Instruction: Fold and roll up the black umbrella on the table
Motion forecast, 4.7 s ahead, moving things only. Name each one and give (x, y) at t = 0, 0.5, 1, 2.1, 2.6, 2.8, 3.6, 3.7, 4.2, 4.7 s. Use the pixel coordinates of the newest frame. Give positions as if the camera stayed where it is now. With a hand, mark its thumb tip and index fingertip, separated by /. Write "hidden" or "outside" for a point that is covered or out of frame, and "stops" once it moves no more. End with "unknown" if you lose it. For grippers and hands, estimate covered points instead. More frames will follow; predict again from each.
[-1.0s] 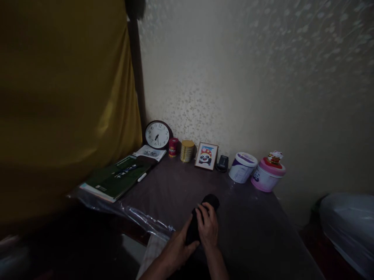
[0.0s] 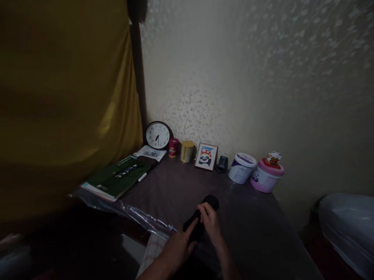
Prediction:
black folding umbrella: (197, 223) (197, 226) (195, 226) (196, 222) (192, 227) (192, 226) (197, 219) (196, 218) (191, 213) (192, 213)
left hand: (193, 243)/(197, 218) (192, 247)/(194, 217) (193, 242)/(193, 216) (177, 251)/(191, 224) (179, 251)/(184, 219) (183, 252)/(186, 217) (181, 244)/(184, 215) unknown
right hand: (200, 206)/(198, 212) (192, 208)/(192, 217) (190, 208)/(188, 213) (209, 210)/(205, 206) (192, 212)/(189, 204) (194, 210)/(190, 204) (233, 227)/(227, 223) (233, 228)/(228, 223) (231, 228)/(226, 224) (229, 229)/(225, 225)

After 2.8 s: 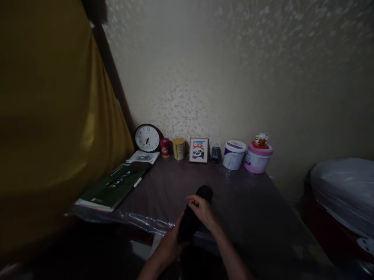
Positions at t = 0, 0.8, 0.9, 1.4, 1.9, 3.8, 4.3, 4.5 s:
black folding umbrella: (191, 219) (195, 211) (194, 210) (189, 207) (188, 207) (195, 201) (203, 209) (201, 208)
left hand: (185, 245)/(184, 211) (182, 237)/(182, 210) unknown
right hand: (191, 204)/(187, 199) (229, 212)/(225, 209) (230, 212)/(225, 209) (228, 213)/(224, 210) (226, 214)/(223, 211) unknown

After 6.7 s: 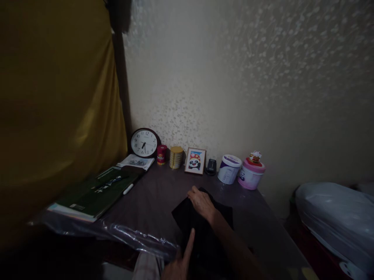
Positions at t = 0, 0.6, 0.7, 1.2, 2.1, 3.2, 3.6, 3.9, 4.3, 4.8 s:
black folding umbrella: (202, 232) (207, 229) (207, 228) (204, 232) (204, 225) (200, 227) stops
left hand: (187, 265)/(190, 232) (187, 264)/(194, 237) (185, 263)/(193, 238) (188, 260)/(189, 236) (193, 262)/(187, 227) (192, 261)/(183, 235) (194, 264)/(194, 226) (193, 257)/(188, 226) (194, 254)/(187, 227) (194, 254)/(186, 230)
right hand: (190, 196)/(189, 199) (194, 230)/(187, 226) (194, 232)/(188, 224) (198, 203)/(195, 203) (224, 220)/(223, 218) (186, 207)/(193, 197) (186, 208)/(191, 197) (189, 206)/(186, 205) (193, 208)/(189, 205) (183, 208)/(183, 209)

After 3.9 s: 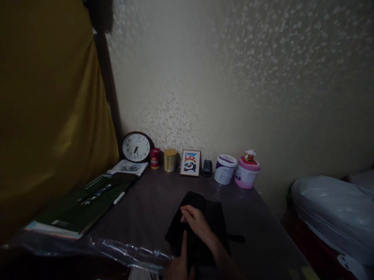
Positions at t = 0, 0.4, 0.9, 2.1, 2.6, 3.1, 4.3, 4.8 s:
left hand: (190, 268)/(184, 233) (191, 264)/(183, 235) (191, 264)/(182, 237) (190, 262)/(180, 237) (190, 264)/(180, 238) (189, 269)/(180, 241) (187, 277)/(182, 244) (187, 277)/(182, 245)
right hand: (184, 212)/(181, 211) (189, 213)/(185, 211) (178, 214)/(178, 215) (220, 217)/(220, 215) (206, 199)/(205, 197) (184, 203)/(188, 196) (181, 203)/(185, 194) (185, 218)/(182, 216)

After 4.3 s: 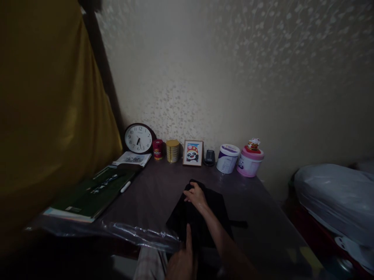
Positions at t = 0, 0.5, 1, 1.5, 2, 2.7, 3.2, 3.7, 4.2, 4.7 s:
right hand: (185, 191)/(188, 182) (188, 205)/(185, 203) (186, 189)/(185, 185) (190, 214)/(185, 214) unknown

